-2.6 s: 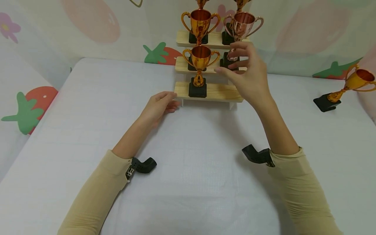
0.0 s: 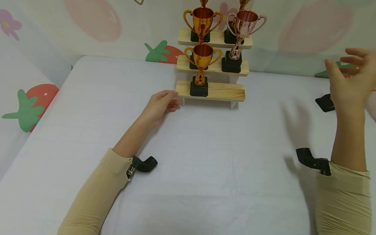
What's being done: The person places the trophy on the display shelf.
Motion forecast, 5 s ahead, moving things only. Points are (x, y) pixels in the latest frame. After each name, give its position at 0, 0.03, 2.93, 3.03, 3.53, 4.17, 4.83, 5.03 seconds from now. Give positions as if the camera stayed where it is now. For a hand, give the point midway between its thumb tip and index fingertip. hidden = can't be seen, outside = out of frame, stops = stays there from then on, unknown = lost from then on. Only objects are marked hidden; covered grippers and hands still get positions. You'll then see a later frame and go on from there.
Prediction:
gold trophy with black base: hidden hidden (349, 88) (349, 88) (349, 89) (339, 85) (321, 82) (316, 81)
right hand: (325, 57) (327, 57) (358, 80) (357, 80) (356, 78) (342, 72) (320, 70) (314, 69)

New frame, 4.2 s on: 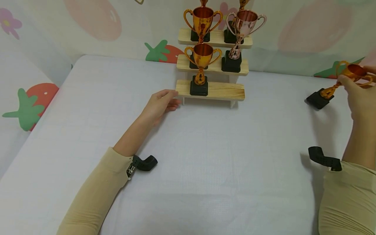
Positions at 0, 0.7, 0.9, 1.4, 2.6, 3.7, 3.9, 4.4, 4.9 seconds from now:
gold trophy with black base: (338, 84) (320, 81) (315, 80) (305, 79) (280, 78) (265, 71) (258, 70) (245, 68) (239, 68)
right hand: (341, 71) (319, 70) (314, 69) (301, 70) (279, 70) (264, 61) (257, 61) (244, 59) (238, 59)

